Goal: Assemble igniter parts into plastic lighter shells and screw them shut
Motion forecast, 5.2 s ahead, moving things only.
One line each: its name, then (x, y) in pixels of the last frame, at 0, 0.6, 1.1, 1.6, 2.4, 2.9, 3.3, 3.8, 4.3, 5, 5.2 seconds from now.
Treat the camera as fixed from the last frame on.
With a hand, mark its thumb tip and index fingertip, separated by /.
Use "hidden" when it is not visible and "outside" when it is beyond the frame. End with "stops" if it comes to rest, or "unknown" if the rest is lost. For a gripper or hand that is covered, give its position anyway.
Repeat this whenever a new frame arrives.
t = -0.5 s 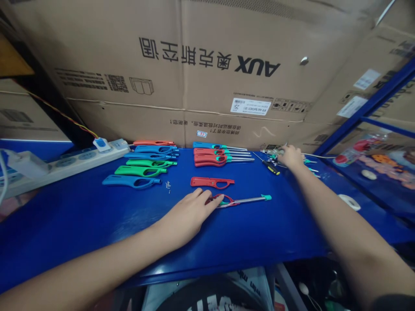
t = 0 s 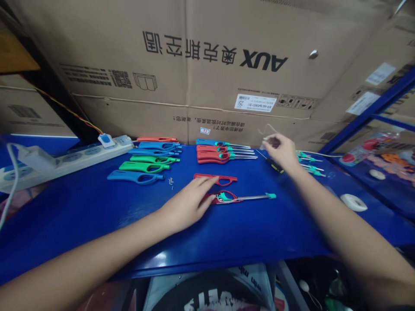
small igniter part with wire: (270, 141) (221, 189) (222, 192) (223, 192) (213, 191) (211, 194) (214, 194) (215, 195) (217, 195) stops
left hand: (214, 196)/(221, 178) (221, 195)/(225, 198) (225, 202)/(229, 203) (225, 199)/(227, 206) (217, 196)/(211, 198) (217, 199)/(213, 196) (218, 198)/(216, 196) (218, 200)/(219, 197) (220, 200)/(220, 196) stops
right hand: (264, 146)/(263, 144) (222, 193)/(218, 190) (226, 192)/(219, 188) (227, 191)/(223, 191) (224, 199)/(221, 200) (223, 192)/(223, 193) (223, 192)/(223, 194) (224, 193)/(223, 196) (223, 193)/(224, 196) (222, 192)/(224, 194) (222, 190)/(223, 193)

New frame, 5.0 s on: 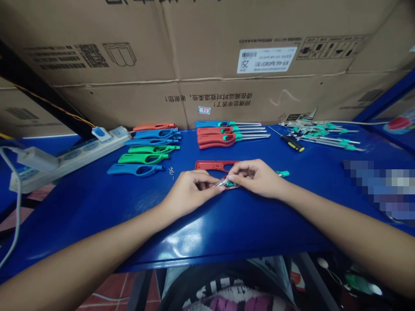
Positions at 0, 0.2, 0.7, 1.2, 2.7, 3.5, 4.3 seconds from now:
red lighter body with metal nozzle: (228, 184) (228, 184) (228, 184) (228, 184) (224, 185) (219, 186) (223, 184)
left hand: (224, 189)/(225, 185) (225, 187)/(225, 184) (225, 186)/(223, 185) (223, 186)/(222, 184) (214, 189)/(217, 189) (215, 190)/(216, 189) (210, 189)/(216, 188)
right hand: (226, 180)/(229, 181) (225, 178)/(228, 180) (224, 177)/(228, 180) (227, 176)/(226, 178) (229, 179)/(221, 177) (231, 189)/(217, 186) (240, 181)/(238, 182)

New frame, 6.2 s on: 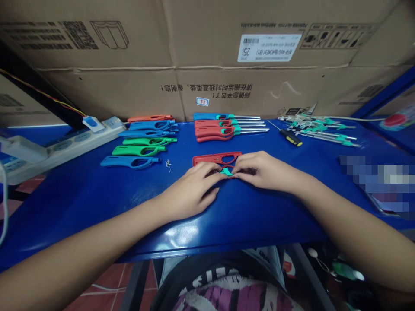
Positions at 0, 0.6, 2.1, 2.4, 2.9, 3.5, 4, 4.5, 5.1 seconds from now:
left hand: (217, 190)/(230, 178) (216, 189)/(231, 177) (218, 190)/(230, 183) (218, 190)/(230, 183) (217, 191)/(232, 182) (218, 191)/(231, 182) (218, 191)/(232, 183) (218, 193)/(233, 181) (210, 171)/(215, 161)
right hand: (236, 176)/(233, 178) (236, 176)/(233, 179) (236, 177)/(232, 182) (236, 177)/(233, 182) (236, 177)/(233, 182) (235, 177)/(233, 182) (235, 178)/(233, 182) (238, 161)/(235, 162) (235, 157)/(230, 153)

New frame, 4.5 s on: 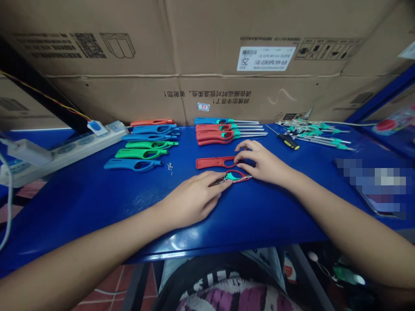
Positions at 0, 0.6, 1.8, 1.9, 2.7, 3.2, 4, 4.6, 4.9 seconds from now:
red lighter body with metal nozzle: (230, 177) (227, 179) (226, 180) (226, 179) (226, 180) (224, 173) (224, 175) (223, 172) (213, 157)
red lighter shell cover half: (219, 162) (222, 165) (222, 179) (222, 178) (223, 178) (222, 171) (223, 173) (221, 171) (211, 157)
left hand: (220, 194)/(234, 183) (211, 173)/(216, 164) (218, 188)/(219, 178) (219, 186)/(219, 177) (214, 186)/(216, 177) (217, 178)/(217, 172) (218, 180)/(222, 175) (217, 179)/(215, 173) (208, 164)/(207, 162)
right hand: (238, 164)/(235, 165) (235, 160)/(230, 156) (234, 184)/(226, 173) (234, 183)/(227, 172) (234, 183)/(225, 173) (233, 173)/(236, 172) (229, 178)/(224, 175) (230, 177)/(226, 170) (250, 158)/(247, 139)

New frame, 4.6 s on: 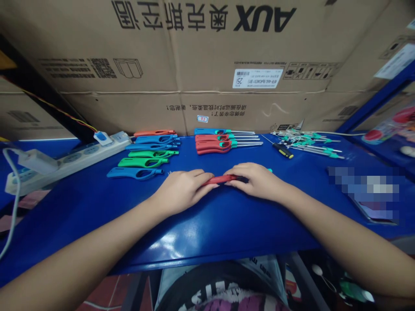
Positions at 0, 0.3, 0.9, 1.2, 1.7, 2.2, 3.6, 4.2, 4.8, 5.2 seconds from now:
red lighter body with metal nozzle: (221, 180) (212, 166) (214, 174) (216, 180) (212, 185) (216, 188) (220, 178) (223, 180) (228, 182) (234, 189)
red lighter shell cover half: (219, 179) (209, 166) (211, 174) (213, 179) (209, 187) (212, 186) (216, 178) (219, 180) (222, 182) (228, 191)
black and yellow screwdriver: (280, 149) (280, 149) (280, 149) (280, 149) (280, 149) (280, 149) (280, 149) (280, 149) (279, 147) (234, 150)
left hand: (215, 187)/(213, 181) (207, 173)/(206, 170) (211, 180)/(210, 177) (216, 186)/(215, 183) (217, 176)/(211, 197) (217, 190)/(211, 197) (216, 187)/(216, 173) (213, 188)/(214, 177) (209, 191)/(214, 181) (217, 201)/(216, 193)
right hand: (228, 185)/(224, 178) (247, 167)/(244, 149) (242, 171)/(237, 170) (233, 182)/(226, 180) (234, 184)/(228, 183) (233, 192)/(231, 194) (236, 178)/(235, 173) (240, 181)/(243, 178) (278, 151)/(282, 146) (248, 136)/(243, 141)

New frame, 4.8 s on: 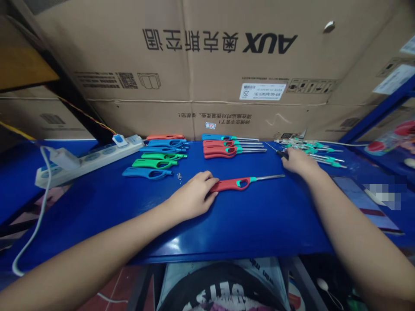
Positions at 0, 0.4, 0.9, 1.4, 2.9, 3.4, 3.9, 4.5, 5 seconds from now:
red lighter body with metal nozzle: (234, 184) (239, 191) (229, 197) (247, 197) (250, 195) (250, 195) (244, 195) (240, 197) (247, 197)
red lighter shell cover half: (229, 184) (234, 192) (227, 198) (242, 195) (245, 195) (245, 195) (242, 195) (238, 196) (244, 195)
black and yellow screwdriver: (283, 154) (240, 155) (203, 175) (246, 155) (248, 162) (249, 162) (258, 166) (254, 165) (251, 161)
small silver screw: hidden hidden (180, 185) (221, 174) (223, 186) (225, 187) (230, 192) (232, 191) (234, 189)
left hand: (216, 192)/(221, 183) (223, 202)/(222, 195) (224, 206)/(224, 197) (231, 203)/(234, 187) (226, 188)/(227, 186) (226, 190)/(226, 190) (228, 198)/(228, 200) (230, 199)/(231, 200) (231, 206)/(234, 189)
right hand: (281, 158)/(285, 153) (254, 143)/(249, 147) (210, 170)/(209, 172) (260, 129)/(253, 146) (252, 148)/(254, 152) (251, 149)/(254, 151) (236, 170)/(241, 162) (236, 182)/(231, 151) (238, 171)/(241, 144)

